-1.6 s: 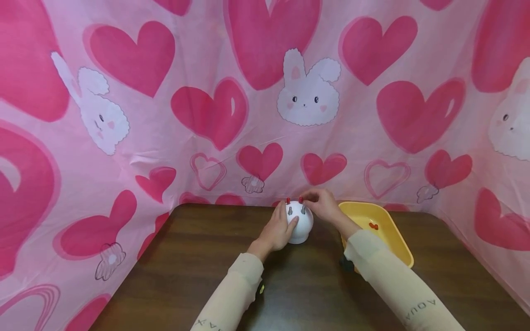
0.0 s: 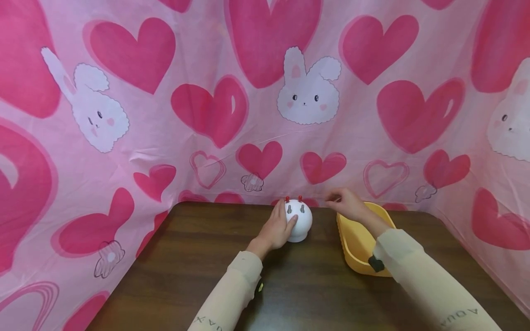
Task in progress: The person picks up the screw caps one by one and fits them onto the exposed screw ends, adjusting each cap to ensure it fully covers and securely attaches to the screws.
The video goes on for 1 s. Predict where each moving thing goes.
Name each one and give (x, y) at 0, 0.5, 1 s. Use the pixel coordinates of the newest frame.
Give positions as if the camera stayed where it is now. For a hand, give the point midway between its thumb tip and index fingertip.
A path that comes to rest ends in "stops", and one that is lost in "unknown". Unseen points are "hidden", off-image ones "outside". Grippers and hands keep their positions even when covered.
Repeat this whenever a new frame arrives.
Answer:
right hand: (326, 204) (336, 207) (345, 211)

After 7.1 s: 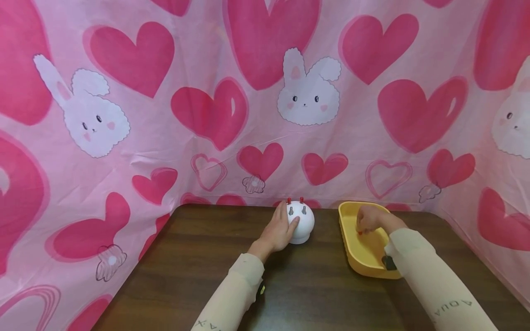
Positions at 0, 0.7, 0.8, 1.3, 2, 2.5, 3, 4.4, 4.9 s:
red screw cap: (362, 234) (358, 230) (358, 230) (356, 227) (351, 223) (348, 223) (347, 224) (344, 221) (339, 215)
right hand: (364, 233) (362, 230) (362, 230) (360, 227) (354, 223) (351, 224) (349, 224) (347, 220) (340, 214)

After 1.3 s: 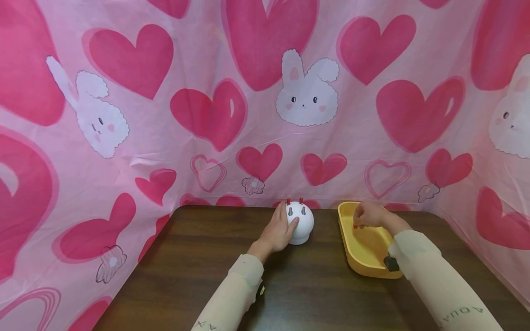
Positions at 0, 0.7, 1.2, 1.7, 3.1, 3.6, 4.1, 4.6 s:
red screw cap: (355, 227) (351, 223) (347, 223) (346, 224) (343, 221) (338, 215) (333, 208) (328, 205)
right hand: (359, 227) (353, 223) (350, 224) (348, 224) (346, 220) (339, 214) (334, 207) (331, 205)

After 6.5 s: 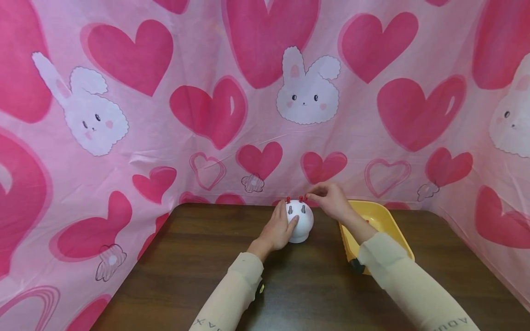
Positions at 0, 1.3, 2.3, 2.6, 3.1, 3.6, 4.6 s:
red screw cap: (305, 198) (293, 203) (290, 206) stops
right hand: (307, 196) (294, 201) (291, 204) (291, 207) (291, 208) (296, 204) (314, 208)

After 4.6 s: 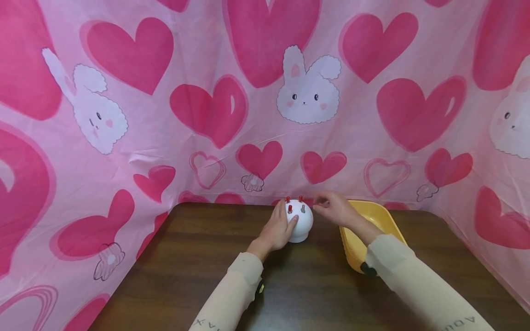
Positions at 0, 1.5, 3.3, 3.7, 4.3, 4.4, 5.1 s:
right hand: (314, 208) (355, 215) (367, 225) (370, 226) (369, 231) (366, 232) (350, 229)

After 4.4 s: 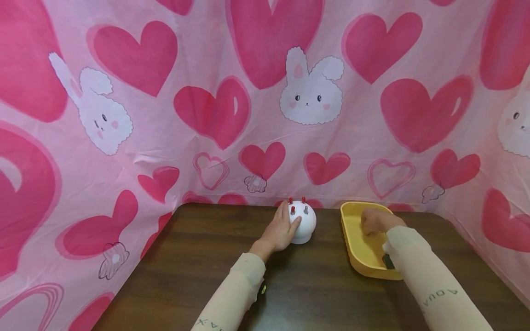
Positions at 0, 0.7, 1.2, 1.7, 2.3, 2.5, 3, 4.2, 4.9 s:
red screw cap: hidden (349, 229) (348, 225) (346, 219) (333, 206) (328, 202) (320, 197) (307, 204) (306, 204)
right hand: (370, 234) (354, 231) (351, 227) (349, 217) (334, 207) (329, 202) (320, 198) (308, 203) (307, 203)

